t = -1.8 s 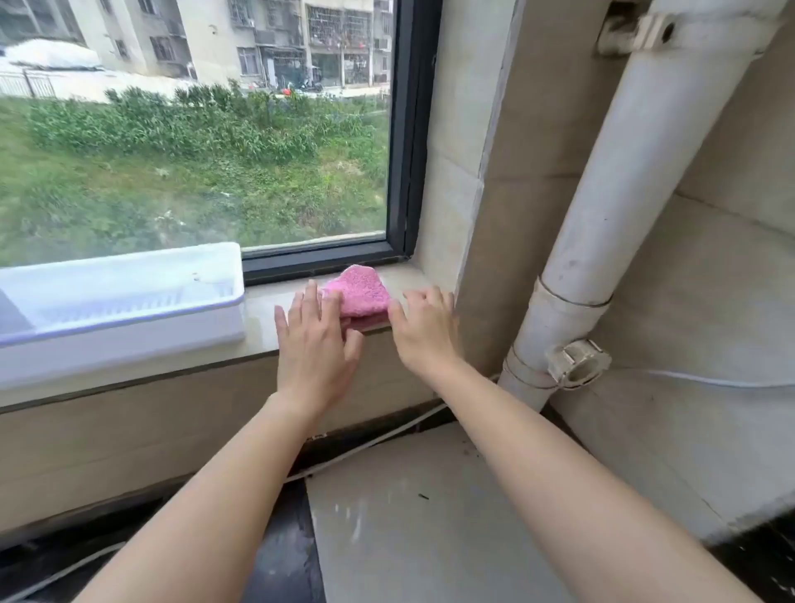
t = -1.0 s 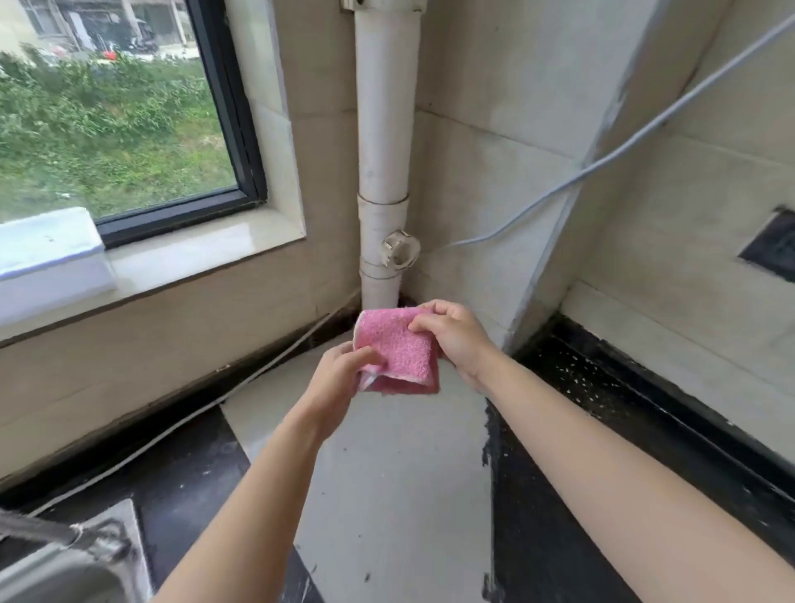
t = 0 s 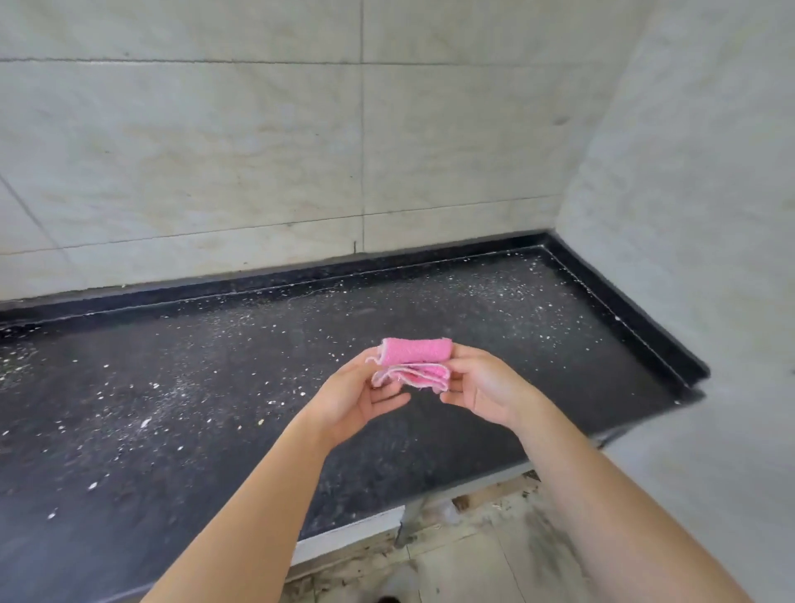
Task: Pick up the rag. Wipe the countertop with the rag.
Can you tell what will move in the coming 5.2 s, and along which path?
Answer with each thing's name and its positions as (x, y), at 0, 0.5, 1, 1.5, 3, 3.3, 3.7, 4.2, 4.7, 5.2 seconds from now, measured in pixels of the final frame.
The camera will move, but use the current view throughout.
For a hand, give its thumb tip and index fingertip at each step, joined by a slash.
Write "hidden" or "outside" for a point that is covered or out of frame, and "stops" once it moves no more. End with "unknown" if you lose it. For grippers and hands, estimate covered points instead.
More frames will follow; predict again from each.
pink rag: (414, 362) (529, 306) (550, 292) (545, 244) (492, 249) (493, 247) (470, 277) (521, 266) (529, 249) (561, 272)
left hand: (393, 364)/(407, 356) (518, 321)/(511, 318) (497, 311)/(492, 304) (451, 306)/(441, 302) stops
right hand: (432, 369)/(413, 357) (548, 291)/(529, 311) (544, 284)/(542, 292) (554, 250)/(552, 243) (497, 254)/(494, 252) (500, 251)/(487, 246) (478, 283)/(464, 273) (532, 272)/(519, 261) (540, 252)/(528, 244) (574, 273)/(567, 280)

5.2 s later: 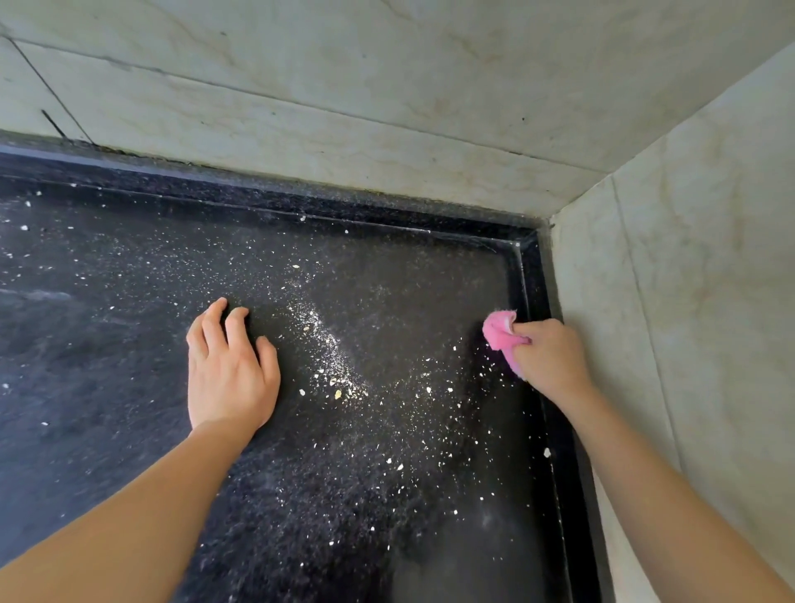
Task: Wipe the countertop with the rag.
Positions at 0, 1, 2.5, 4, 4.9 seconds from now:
pink rag: (503, 334) (520, 352) (288, 405) (518, 423) (513, 410)
left hand: (256, 339)/(234, 316) (256, 338)/(236, 313) (181, 426)/(134, 384) (220, 488)/(155, 455) (222, 488)/(157, 454)
right hand: (526, 343)/(509, 346) (525, 380)/(537, 346) (296, 411)/(281, 379) (529, 453)/(531, 438) (543, 433)/(523, 393)

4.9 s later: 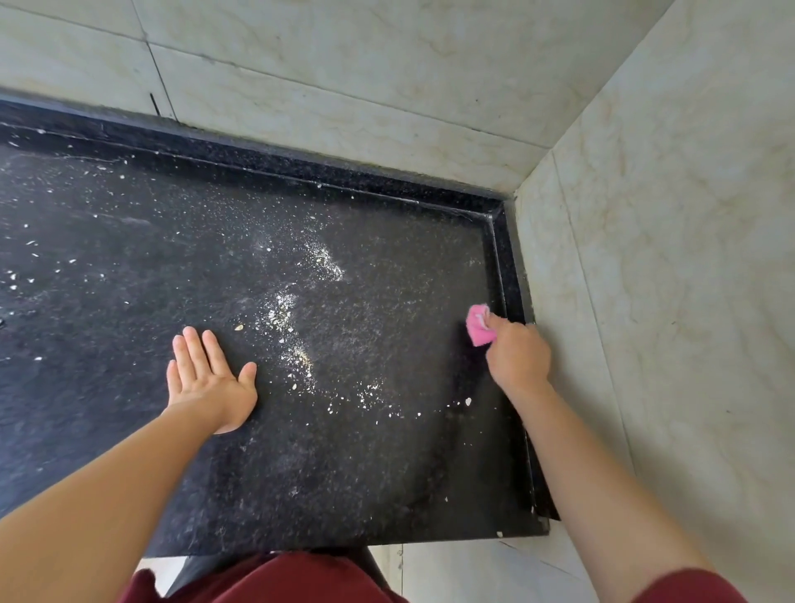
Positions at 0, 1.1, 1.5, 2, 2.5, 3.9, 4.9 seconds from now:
pink rag: (479, 324) (488, 413) (469, 409) (490, 499) (307, 450) (398, 427) (261, 345)
left hand: (250, 360)/(203, 334) (251, 362)/(204, 334) (250, 363)/(204, 335) (250, 363)/(203, 336) (218, 382)/(208, 340) (186, 393)/(172, 345) (127, 382)/(103, 337)
right hand: (503, 339)/(488, 312) (492, 442)/(496, 410) (476, 424)/(471, 414) (491, 528)/(500, 496) (309, 446)/(299, 458) (402, 444)/(399, 418) (268, 364)/(269, 337)

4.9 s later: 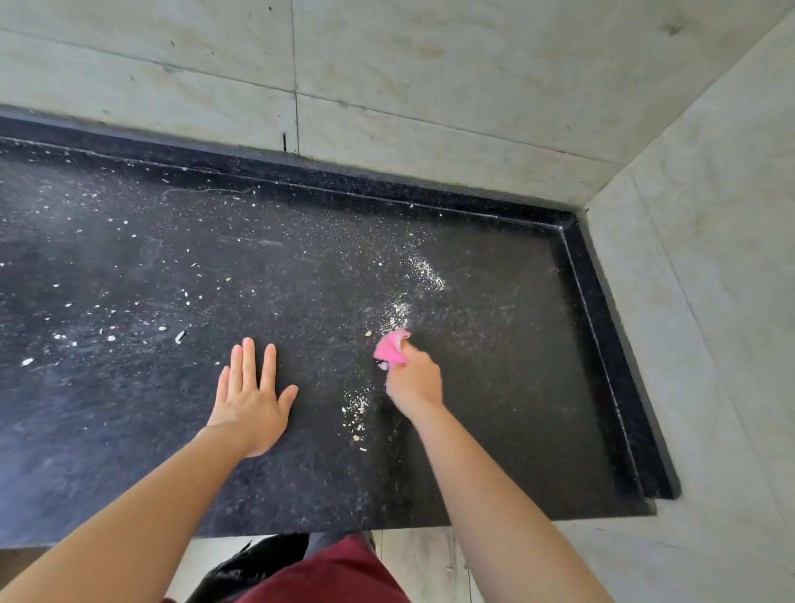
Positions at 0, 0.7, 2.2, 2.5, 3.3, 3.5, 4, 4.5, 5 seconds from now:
pink rag: (391, 348) (404, 309) (460, 230) (400, 234) (437, 204) (408, 202) (394, 202) (365, 205) (292, 220)
left hand: (289, 381)/(264, 344) (291, 379)/(262, 342) (277, 300)/(249, 272) stops
right hand: (402, 364)/(395, 341) (411, 328)/(411, 313) (456, 228)/(453, 237) (397, 228)/(393, 246) (433, 216)/(431, 204) (413, 210)/(411, 210) (395, 205)/(393, 204) (377, 211)/(360, 203) (303, 229)/(284, 228)

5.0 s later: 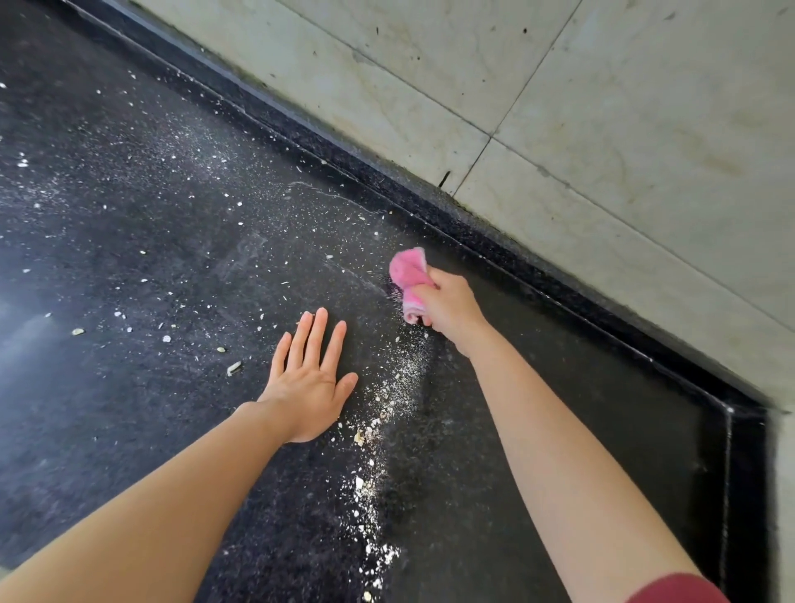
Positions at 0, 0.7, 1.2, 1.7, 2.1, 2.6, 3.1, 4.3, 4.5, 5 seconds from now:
pink rag: (411, 277) (373, 309) (394, 342) (490, 392) (276, 384) (427, 479) (348, 468) outside (280, 577) (342, 518)
left hand: (354, 369)/(338, 318) (345, 370)/(328, 318) (222, 433)/(174, 384) (224, 435)/(184, 384) (185, 453)/(181, 382) (149, 455)/(133, 386) (151, 459)/(146, 383) (151, 459)/(146, 383) (151, 456)/(147, 381) (14, 401)/(8, 330)
right hand: (419, 293)/(398, 282) (392, 319)/(371, 295) (400, 371)/(404, 322) (483, 417)/(484, 390) (274, 408)/(271, 369) (412, 493)/(415, 466) (351, 490)/(349, 448) outside outside/(300, 560) (318, 550)/(355, 495)

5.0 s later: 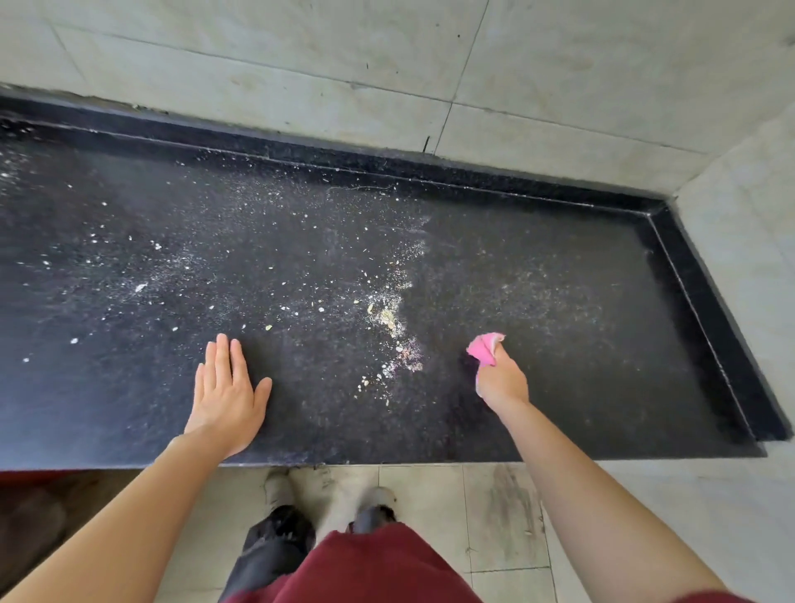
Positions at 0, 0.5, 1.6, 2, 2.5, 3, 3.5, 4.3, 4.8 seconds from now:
pink rag: (484, 348) (288, 363) (449, 294) (297, 312) (448, 266) (283, 287) (457, 238) (403, 195) (371, 213)
left hand: (264, 376)/(229, 341) (247, 379)/(207, 340) (227, 328)/(192, 302) (230, 330)/(195, 303) (228, 329)/(193, 303) (230, 328)/(194, 303) (230, 329)/(194, 303) (222, 270)/(184, 249) (216, 260)/(175, 250)
right hand: (484, 365)/(482, 338) (295, 378)/(290, 343) (453, 311)/(452, 288) (304, 328)/(296, 295) (442, 278)/(434, 274) (298, 301)/(281, 273) (455, 256)/(450, 251) (408, 210)/(393, 195) (381, 227)/(370, 200)

